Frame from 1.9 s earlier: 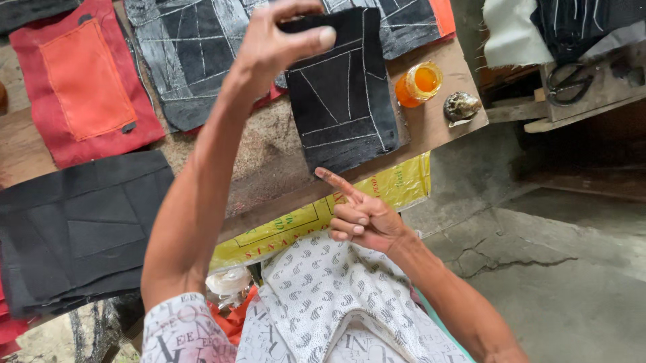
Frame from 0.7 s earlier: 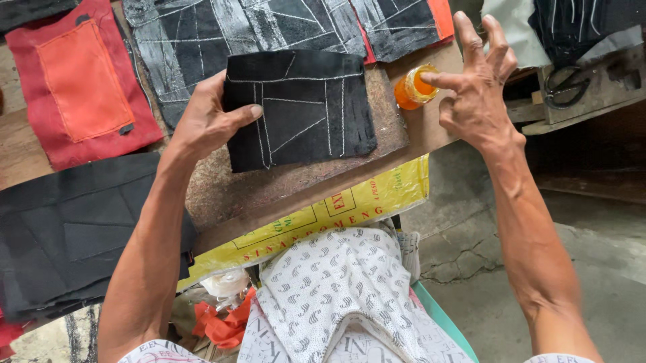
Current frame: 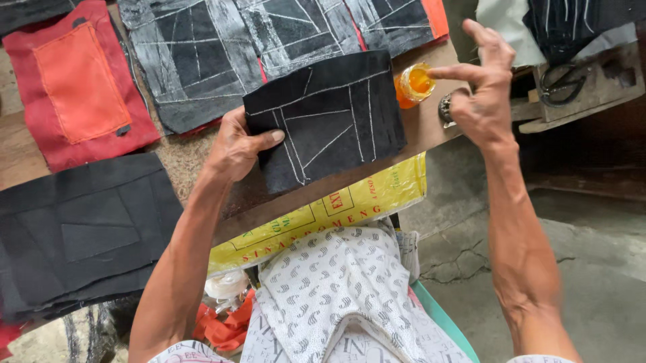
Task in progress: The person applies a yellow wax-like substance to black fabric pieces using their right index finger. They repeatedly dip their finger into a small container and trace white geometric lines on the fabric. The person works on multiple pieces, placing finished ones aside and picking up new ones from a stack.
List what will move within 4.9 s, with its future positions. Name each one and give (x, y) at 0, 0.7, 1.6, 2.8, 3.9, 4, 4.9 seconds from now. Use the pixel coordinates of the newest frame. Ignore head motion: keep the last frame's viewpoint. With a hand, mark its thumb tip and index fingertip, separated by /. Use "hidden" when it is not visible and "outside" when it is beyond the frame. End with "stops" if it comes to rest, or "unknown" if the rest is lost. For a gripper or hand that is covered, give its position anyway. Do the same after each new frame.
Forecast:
right hand: (460, 94)/(429, 73) (471, 139)/(450, 117) (326, 223)/(304, 174) (319, 204)/(290, 164) (328, 200)/(281, 175) (330, 202)/(282, 182) (464, 102)/(438, 87)

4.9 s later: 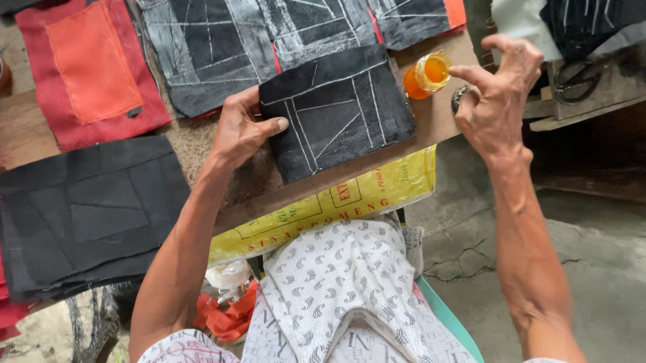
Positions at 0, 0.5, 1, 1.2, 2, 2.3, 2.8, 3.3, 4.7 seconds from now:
black fabric piece with white stitched frame pattern: (335, 112) (334, 113) (337, 114) (335, 114) (335, 116) (337, 117) (314, 111) (344, 79) (345, 87)
left hand: (291, 122)/(290, 94) (290, 124)/(289, 98) (290, 124)/(289, 98) (289, 125)/(290, 99) (293, 115)/(289, 82) (339, 90)/(326, 57) (309, 82)/(336, 59) (319, 87)/(317, 72) (324, 100)/(322, 65)
right hand: (478, 98)/(452, 81) (475, 92)/(459, 86) (372, 184)/(380, 128) (375, 185)/(367, 128) (349, 208)/(323, 154) (349, 210)/(322, 161) (465, 91)/(439, 77) (481, 89)/(455, 65) (349, 211)/(340, 155)

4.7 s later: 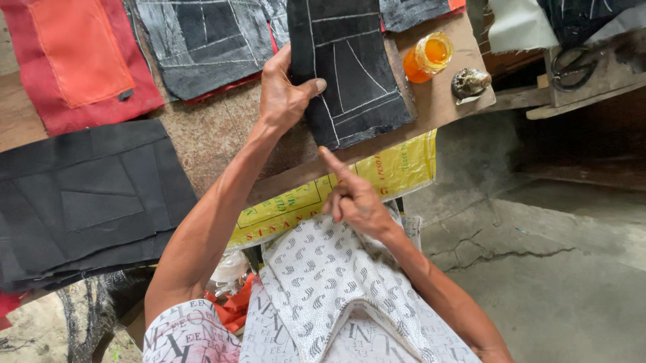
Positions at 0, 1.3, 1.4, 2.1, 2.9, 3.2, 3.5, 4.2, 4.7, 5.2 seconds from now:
black fabric piece with white stitched frame pattern: (345, 69) (348, 67) (348, 66) (346, 72) (347, 71) (345, 67) (343, 71) (323, 84) (314, 90) (322, 99)
left hand: (324, 83)/(321, 45) (321, 84)/(322, 48) (321, 84)/(322, 48) (320, 84)/(322, 48) (323, 64)/(314, 39) (347, 19)/(320, 9) (332, 45)/(334, 14) (283, 72)/(288, 52) (270, 76)/(272, 60) (262, 103)/(261, 86)
right hand: (349, 197)/(340, 140) (355, 185)/(323, 142) (360, 185)/(327, 147) (420, 164)/(400, 115) (400, 168)/(381, 117) (419, 154)/(389, 111) (424, 152)/(388, 112) (416, 129)/(385, 92) (424, 140)/(385, 105) (492, 89)/(464, 56)

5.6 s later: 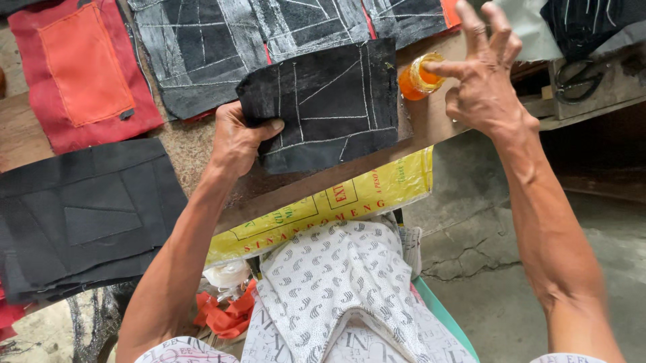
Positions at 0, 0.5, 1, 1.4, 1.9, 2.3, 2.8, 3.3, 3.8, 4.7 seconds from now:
left hand: (283, 125)/(281, 111) (287, 122)/(285, 108) (289, 121)/(287, 109) (297, 124)/(290, 103) (294, 122)/(284, 96) (285, 116)/(278, 91) stops
right hand: (463, 93)/(433, 77) (469, 85)/(434, 71) (474, 94)/(451, 61) (479, 106)/(454, 95) (393, 191)/(391, 134) (370, 199)/(373, 140) (383, 188)/(394, 135) (349, 197)/(328, 156) (331, 201)/(304, 159) (382, 182)/(364, 148)

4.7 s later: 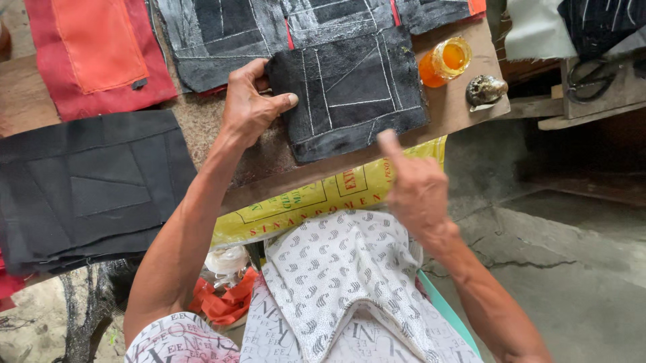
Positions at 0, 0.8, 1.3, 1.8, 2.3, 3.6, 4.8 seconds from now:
black fabric piece with white stitched frame pattern: (349, 95) (353, 97) (351, 99) (346, 96) outside outside hidden
black fabric piece with white stitched triangle pattern: (95, 185) (95, 185) (95, 185) (95, 185) (95, 185) (95, 185) (130, 214)
left hand: (297, 99)/(291, 72) (301, 97)/(290, 49) (343, 81)/(336, 51) (295, 96)/(313, 56) outside outside (110, 223)/(33, 233)
right hand: (393, 170)/(378, 134) (413, 167)/(394, 121) (416, 170)/(385, 135) (406, 160)/(380, 128) (366, 114)/(363, 59) (320, 130)/(318, 119) (226, 204)/(163, 185)

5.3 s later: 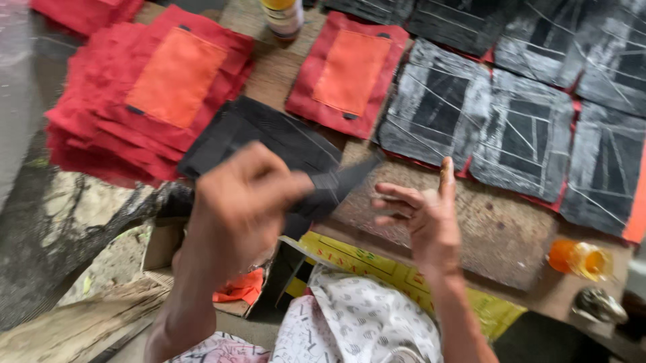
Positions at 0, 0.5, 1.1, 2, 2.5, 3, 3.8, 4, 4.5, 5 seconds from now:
black fabric piece with white stitched triangle pattern: (318, 187) (523, 234) (478, 218) (485, 211) (484, 206) (485, 209) (484, 208) (480, 208) (486, 208) (487, 209)
left hand: (289, 205)/(303, 188) (457, 249)/(475, 152) (484, 214)/(481, 212) (490, 222)/(498, 206) (490, 221)/(497, 207) (490, 221)/(498, 206) (488, 221)/(493, 205) (485, 221)/(493, 205) (488, 222)/(493, 201) (489, 220)/(496, 198)
right hand: (426, 197)/(438, 159) (562, 279)/outside (604, 315)/(594, 281) (609, 329)/(592, 301) (487, 328)/(529, 290) (455, 310)/(487, 271) (446, 295)/(465, 257) (481, 309)/(515, 274) (440, 297)/(458, 246) (456, 305)/(483, 257)

